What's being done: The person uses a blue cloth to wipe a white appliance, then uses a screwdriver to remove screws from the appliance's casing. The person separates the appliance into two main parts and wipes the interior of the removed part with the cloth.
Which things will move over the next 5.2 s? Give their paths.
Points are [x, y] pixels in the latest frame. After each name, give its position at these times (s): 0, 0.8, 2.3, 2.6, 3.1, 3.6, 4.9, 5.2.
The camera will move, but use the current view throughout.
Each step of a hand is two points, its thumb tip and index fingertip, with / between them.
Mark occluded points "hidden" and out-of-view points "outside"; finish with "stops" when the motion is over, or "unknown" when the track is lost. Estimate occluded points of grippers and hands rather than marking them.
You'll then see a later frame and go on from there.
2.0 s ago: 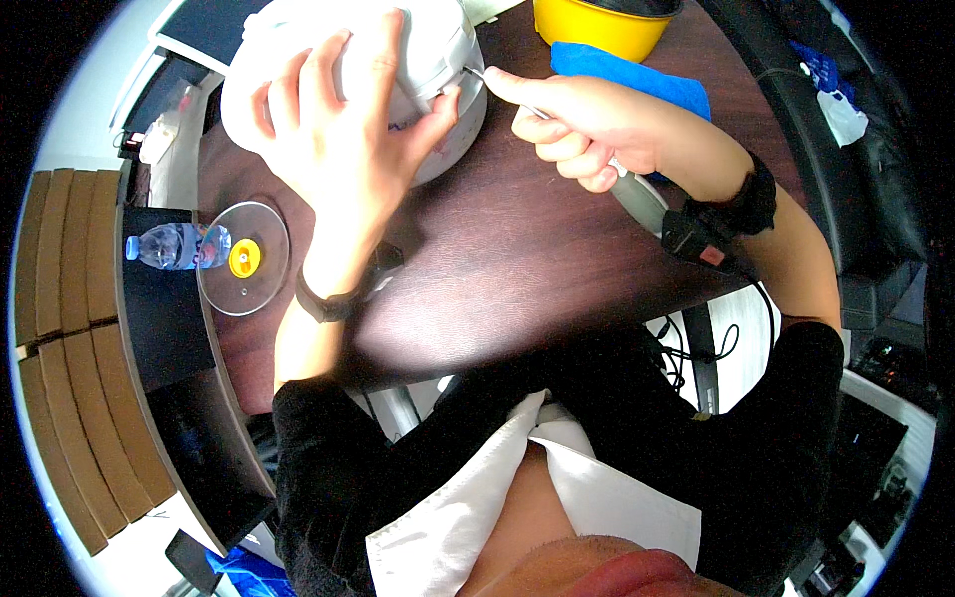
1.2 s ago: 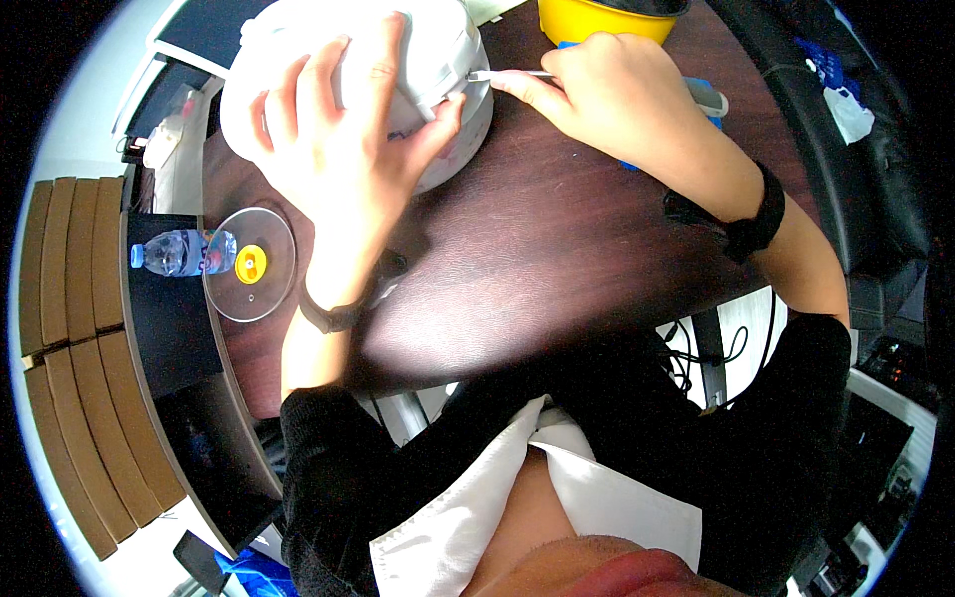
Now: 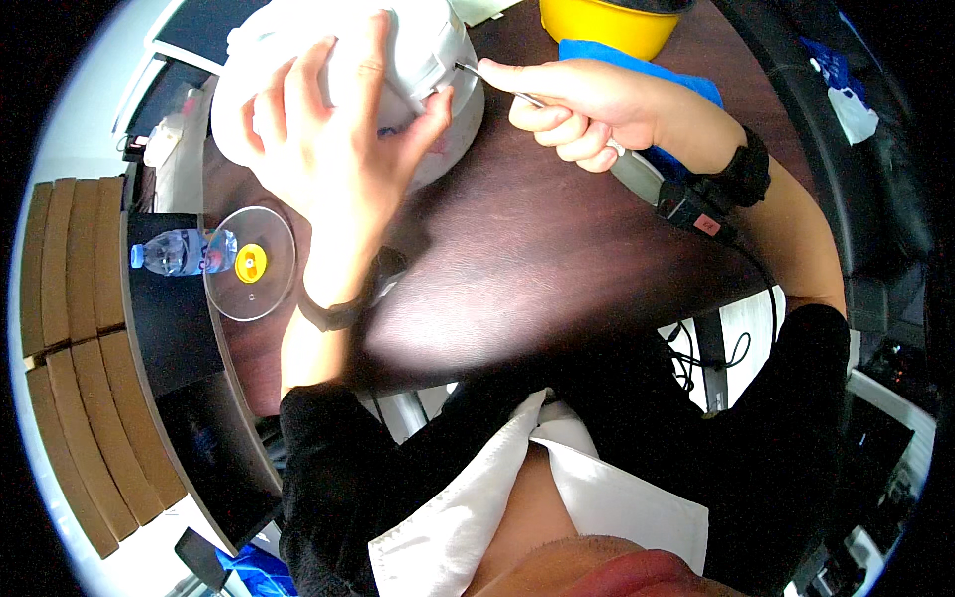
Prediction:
gray-handled screwdriver: [589, 136] [584, 116] [573, 94] [589, 117] [581, 148] [583, 157] [600, 77] [600, 80]
right hand: [476, 63]/[567, 108] [476, 92]/[546, 134] [478, 77]/[565, 97] [470, 77]/[570, 113] [472, 67]/[559, 119] [475, 71]/[555, 119] [484, 74]/[561, 86] [484, 77]/[561, 83]

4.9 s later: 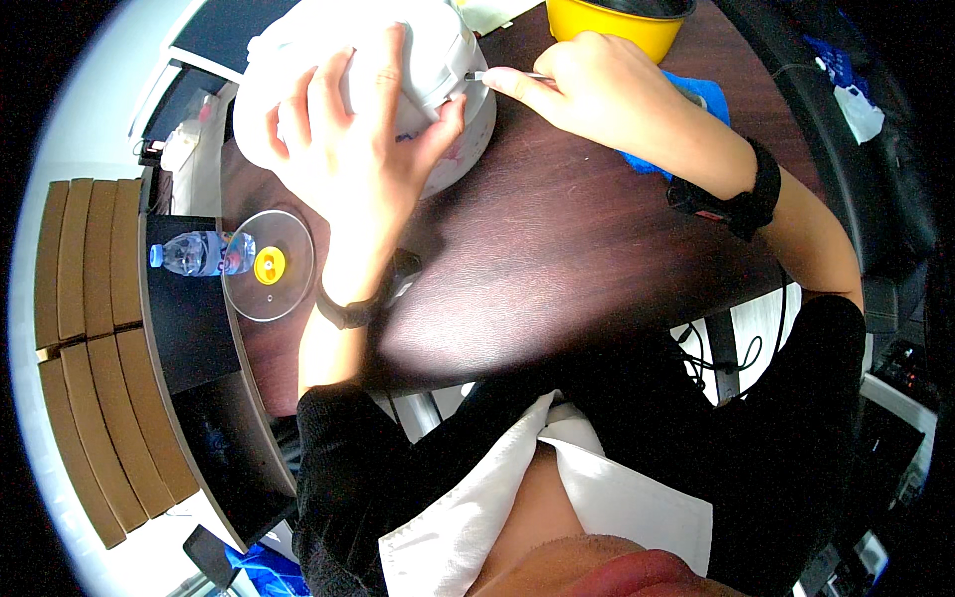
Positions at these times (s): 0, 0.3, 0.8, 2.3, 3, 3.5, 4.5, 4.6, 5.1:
white rice cooker body: [370, 87] [370, 83] [374, 81] [376, 82] [375, 86] [378, 82] [374, 108] [374, 108] [343, 108]
gray-handled screwdriver: [604, 85] [604, 88] [603, 84] [591, 151] [585, 166] [602, 137] [655, 139] [654, 139] [643, 139]
left hand: [453, 93]/[404, 27] [451, 94]/[402, 28] [452, 94]/[400, 30] [453, 97]/[399, 36] [451, 99]/[396, 37] [443, 101]/[391, 37] [415, 144]/[347, 65] [414, 145]/[344, 63] [298, 104]/[227, 77]
right hand: [493, 85]/[568, 94] [494, 88]/[567, 91] [494, 86]/[570, 93] [484, 79]/[565, 124] [482, 81]/[557, 126] [530, 40]/[591, 112] [651, 59]/[657, 104] [651, 59]/[656, 105] [628, 80]/[633, 112]

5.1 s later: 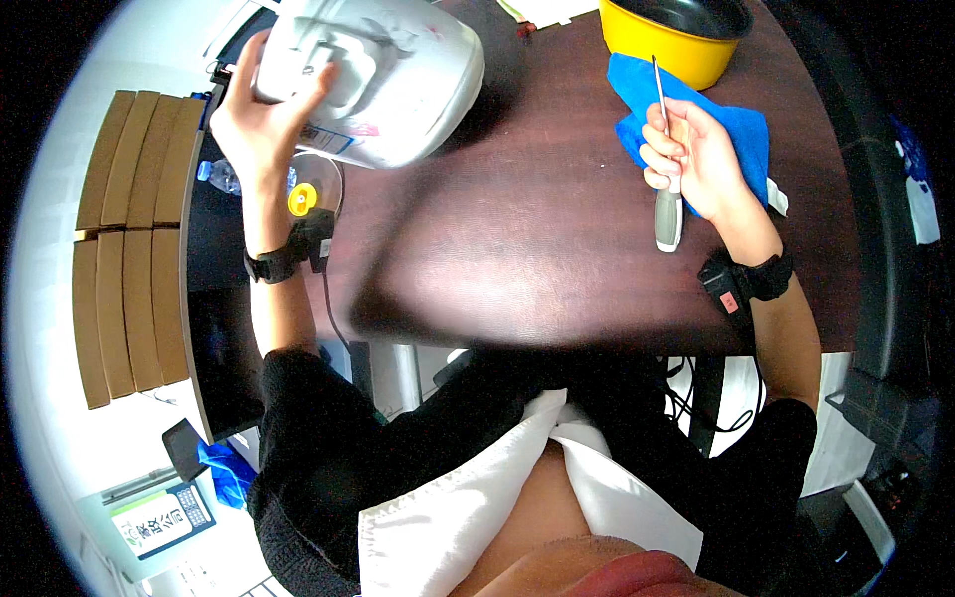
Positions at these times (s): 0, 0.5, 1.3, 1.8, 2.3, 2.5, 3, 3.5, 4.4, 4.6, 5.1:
white rice cooker body: [373, 78] [356, 89] [396, 77] [409, 78] [415, 85] [399, 88] [371, 99] [391, 81] [372, 58] [369, 50] [342, 61]
round white base cover: hidden [453, 84] hidden hidden hidden hidden hidden [439, 104] [435, 37] [437, 22] [423, 14]
gray-handled screwdriver: [667, 157] [645, 166] [631, 78] [642, 105] [657, 132] [646, 133] [612, 178] [591, 168] [538, 103] [529, 98] [480, 85]
left hand: [331, 70]/[276, 39] [274, 67]/[238, 60] [350, 29]/[290, 1] [386, 28]/outside [374, 11]/outside [338, 1]/[295, 3] [326, 43]/[254, 14] [321, 12]/outside [332, 18]/[261, 6] [326, 19]/[263, 10] [293, 54]/[250, 63]
right hand: [664, 94]/[662, 127] [624, 127]/[601, 130] [591, 75]/[606, 82] [601, 99]/[615, 105] [615, 98]/[624, 123] [625, 99]/[618, 120] [623, 196]/[619, 151] [594, 179]/[587, 186] [543, 97]/[529, 121] [525, 90]/[516, 115] [487, 65]/[462, 104]

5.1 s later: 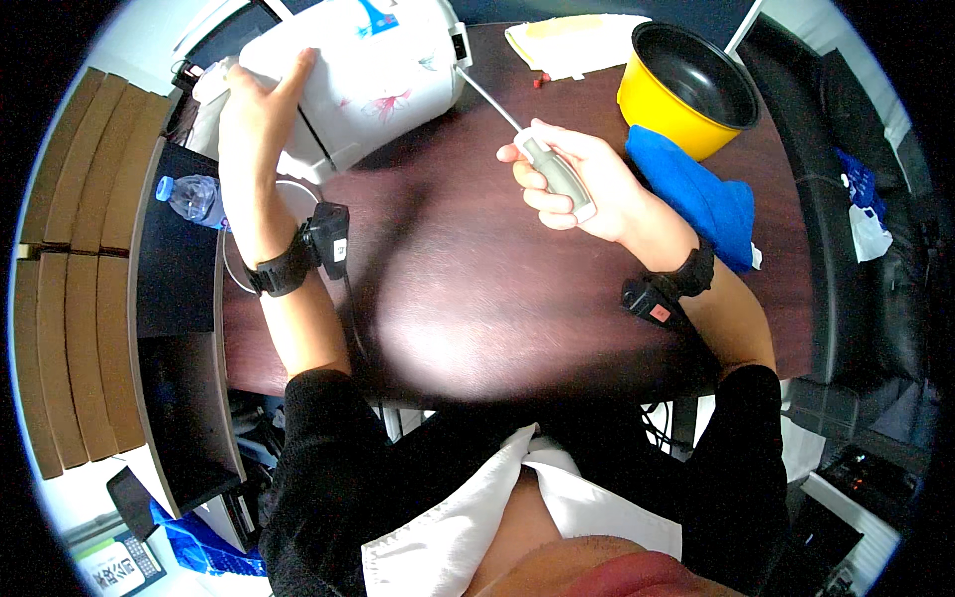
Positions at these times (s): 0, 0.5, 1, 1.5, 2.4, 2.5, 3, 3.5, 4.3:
white rice cooker body: [355, 78] [340, 84] [338, 89] [339, 90] [333, 99] [336, 97] [325, 91] stops
round white base cover: [457, 45] [418, 46] [417, 51] [423, 61] [420, 56] [423, 53] [419, 41] [419, 42] [419, 33]
gray-handled screwdriver: [525, 140] [522, 134] [509, 147] [485, 155] [467, 151] [477, 144] [510, 126] [536, 147] [521, 152]
left hand: [308, 56]/[247, 58] [325, 53]/[262, 41] [349, 67]/[286, 31] [349, 40]/[282, 38] [359, 36]/[291, 27] [359, 35]/[292, 29] [360, 37]/[290, 33] [359, 42]/[292, 26] [362, 41]/[296, 24]
right hand: [536, 121]/[502, 158] [522, 117]/[497, 156] [508, 131]/[489, 170] [484, 137]/[466, 178] [459, 137]/[457, 174] [460, 133]/[465, 165] [480, 130]/[504, 143] [517, 152]/[543, 166] [402, 39]/[433, 30]

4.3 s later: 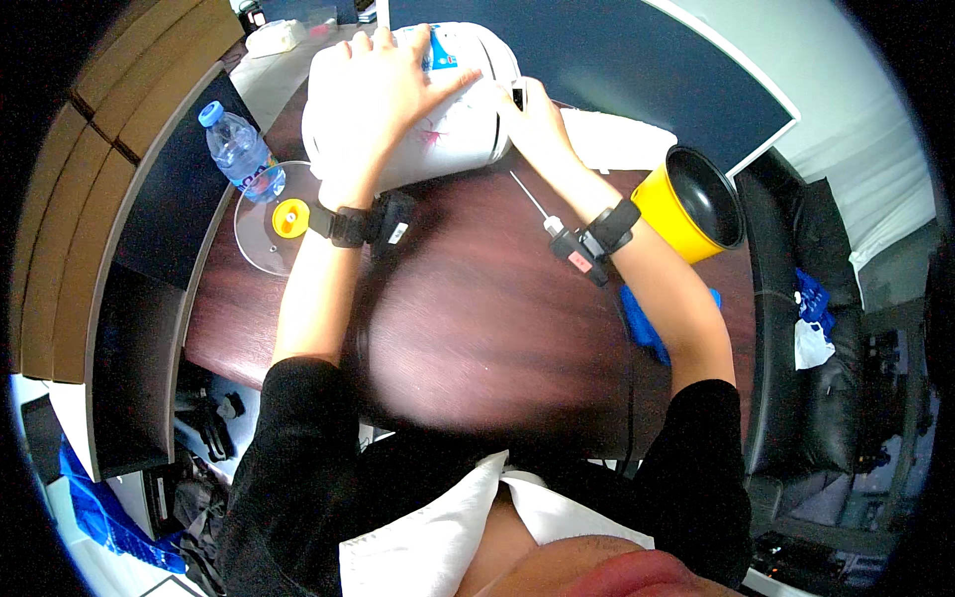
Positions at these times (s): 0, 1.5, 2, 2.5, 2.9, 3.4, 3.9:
white rice cooker body: [409, 104] [405, 115] [405, 113] [395, 116] [393, 122] [408, 92] [407, 98]
round white base cover: [509, 90] [562, 311] [533, 327] stops
left hand: [470, 75]/[421, 27] [446, 125]/[425, 57] [455, 142]/[432, 74] [475, 185]/[470, 121] [440, 187]/[416, 127] [334, 136]/[319, 99] [353, 135]/[321, 103]
right hand: [494, 88]/[512, 89] [641, 298]/[611, 293] [603, 325]/[596, 331] [642, 268]/[663, 233] [646, 274]/[650, 237] [621, 247]/[621, 211] [479, 83]/[493, 83]

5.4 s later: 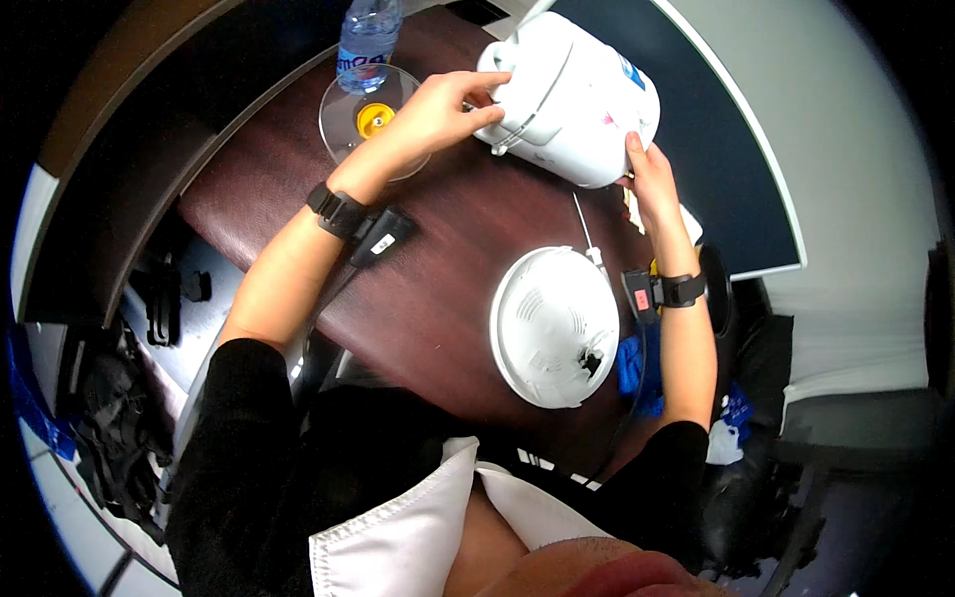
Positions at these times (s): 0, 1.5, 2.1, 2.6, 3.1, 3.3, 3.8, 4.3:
white rice cooker body: [570, 99] [634, 134] stops
round white base cover: [555, 327] [644, 315] [658, 315] [668, 320] [659, 324] [641, 305] [632, 301] [634, 302]
blue cloth: [639, 373] [645, 346] [639, 354] [635, 349] [652, 354] [672, 382] [666, 437] [655, 425]
left hand: [500, 112]/[509, 77] [633, 251]/[666, 248] [640, 245]/[667, 237] [650, 264]/[672, 245] [622, 245]/[652, 232] [610, 217]/[633, 207] [609, 205]/[630, 197] [611, 204]/[630, 193]
right hand: [628, 131]/[614, 137] [621, 299]/[629, 271] [618, 318]/[625, 295] [614, 302]/[627, 276] [646, 337]/[665, 309] [690, 384]/[698, 355] [702, 432]/[706, 419] [641, 420]/[663, 409]

